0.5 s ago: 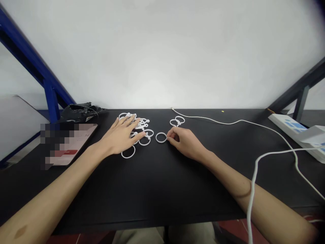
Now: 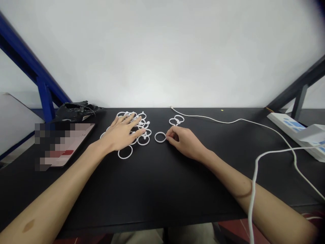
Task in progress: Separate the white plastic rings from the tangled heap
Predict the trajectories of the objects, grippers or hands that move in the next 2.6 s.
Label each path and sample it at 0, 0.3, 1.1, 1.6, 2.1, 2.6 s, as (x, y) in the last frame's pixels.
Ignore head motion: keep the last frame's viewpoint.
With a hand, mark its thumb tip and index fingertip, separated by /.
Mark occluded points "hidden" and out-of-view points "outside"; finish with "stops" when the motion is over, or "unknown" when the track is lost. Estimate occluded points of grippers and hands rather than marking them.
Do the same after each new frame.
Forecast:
white plastic ring: (160, 137) (160, 137) (161, 137) (143, 120) hidden hidden
white plastic ring: (174, 121) (174, 121) (174, 121) (173, 122) (172, 122) (165, 131)
white plastic ring: (179, 118) (179, 118) (179, 118) (179, 118) (173, 121) (166, 123)
left hand: (144, 130)/(142, 117) (139, 127)/(136, 123) (125, 120)/(131, 113) (125, 125)/(130, 120) (125, 125)/(132, 121) (144, 132)/(148, 126)
right hand: (168, 138)/(168, 139) (168, 138)/(168, 139) (169, 138)/(168, 138) (150, 122)/(150, 122) (172, 126)/(172, 121) (173, 132)/(170, 130)

